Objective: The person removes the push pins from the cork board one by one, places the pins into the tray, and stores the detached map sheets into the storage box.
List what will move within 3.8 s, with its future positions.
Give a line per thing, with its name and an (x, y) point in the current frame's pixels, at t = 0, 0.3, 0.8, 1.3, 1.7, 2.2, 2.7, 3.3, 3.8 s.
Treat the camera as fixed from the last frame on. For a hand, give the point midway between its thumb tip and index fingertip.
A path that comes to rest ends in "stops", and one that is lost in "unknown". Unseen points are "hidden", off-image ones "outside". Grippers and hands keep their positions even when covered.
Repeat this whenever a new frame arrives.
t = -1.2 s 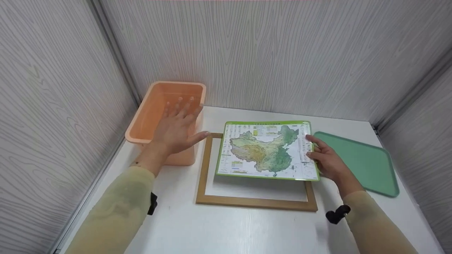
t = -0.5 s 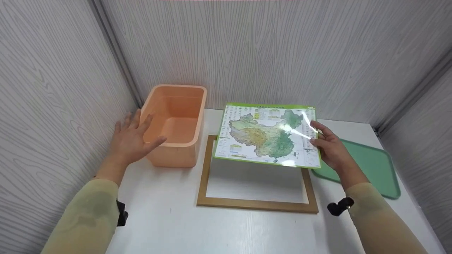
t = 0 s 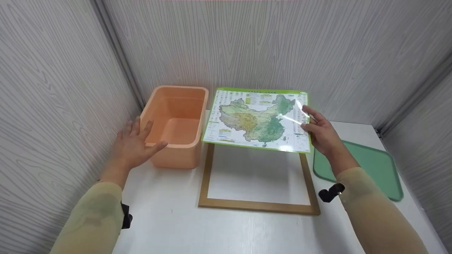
left hand: (156, 128) (169, 134) (183, 136) (193, 130) (201, 130) (212, 130) (219, 130) (222, 132) (224, 133)

